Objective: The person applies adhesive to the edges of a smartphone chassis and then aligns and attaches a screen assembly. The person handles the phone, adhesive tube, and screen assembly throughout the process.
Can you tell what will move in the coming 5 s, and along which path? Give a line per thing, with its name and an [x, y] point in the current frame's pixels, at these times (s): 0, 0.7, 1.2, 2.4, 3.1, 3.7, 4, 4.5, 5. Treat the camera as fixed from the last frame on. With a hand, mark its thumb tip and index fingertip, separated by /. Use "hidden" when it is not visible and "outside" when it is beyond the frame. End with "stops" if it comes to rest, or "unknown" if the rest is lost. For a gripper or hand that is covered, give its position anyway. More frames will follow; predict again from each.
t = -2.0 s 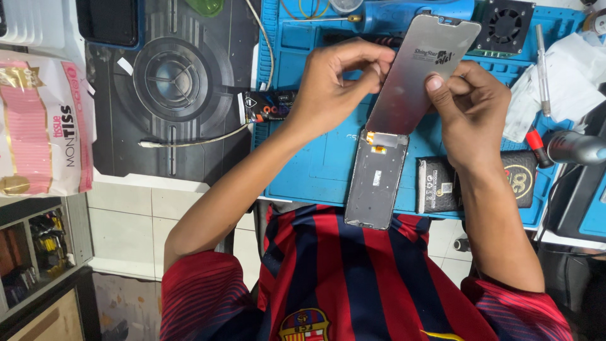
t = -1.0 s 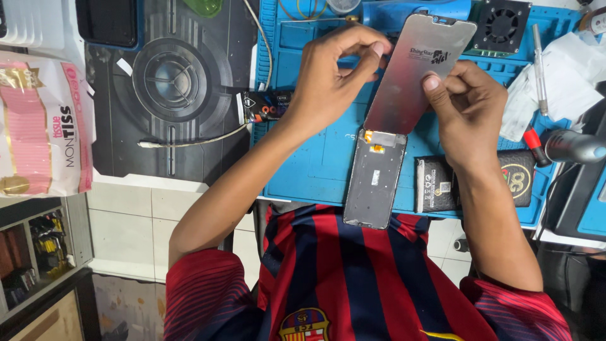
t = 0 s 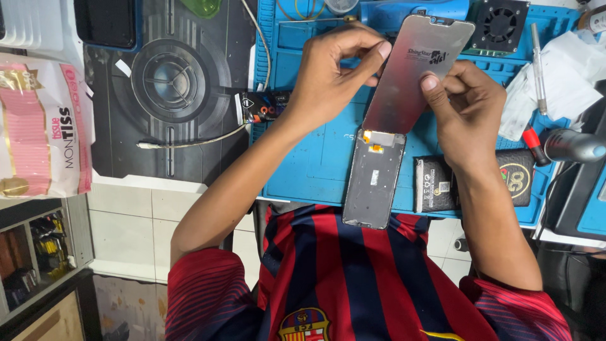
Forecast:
left hand: [387, 51]/[390, 53] [381, 63]/[390, 52] [379, 65]/[385, 64] [379, 76]/[383, 72] [382, 69]/[387, 66] [378, 79]/[384, 73] [375, 77]/[381, 72] [378, 71]/[382, 70] [377, 78]/[380, 76]

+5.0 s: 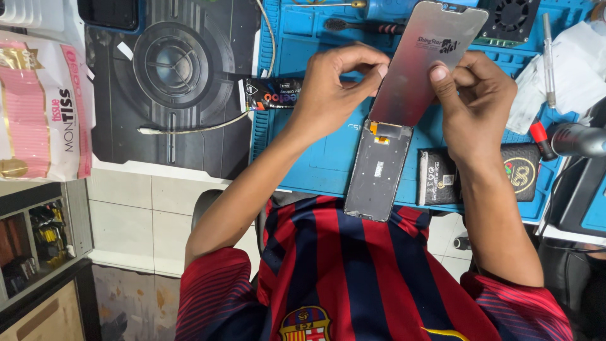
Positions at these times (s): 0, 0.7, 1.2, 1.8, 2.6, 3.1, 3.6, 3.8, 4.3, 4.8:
black adhesive tube: [277, 93] [266, 88] [258, 87] stops
left hand: [385, 70]/[387, 67] [370, 56]/[379, 54] [384, 65]/[390, 60] [384, 69]/[388, 64] [378, 81]/[391, 66] [379, 81]/[382, 81] [379, 81]/[382, 82] [378, 86]/[382, 82] [373, 98]/[383, 80] [379, 84]/[381, 87]

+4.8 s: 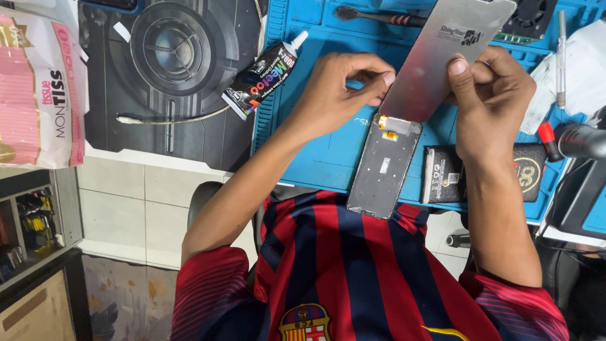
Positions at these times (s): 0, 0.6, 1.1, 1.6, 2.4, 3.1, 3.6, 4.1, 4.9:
silver-backed phone screen assembly: [446, 55] [448, 54] [448, 55] [449, 54] [449, 56] [441, 65] [436, 65] stops
left hand: [392, 78]/[393, 81] [390, 80]/[396, 78] [383, 76]/[385, 80] [380, 82]/[380, 78] [379, 116]/[374, 112] [375, 116]/[377, 112] stops

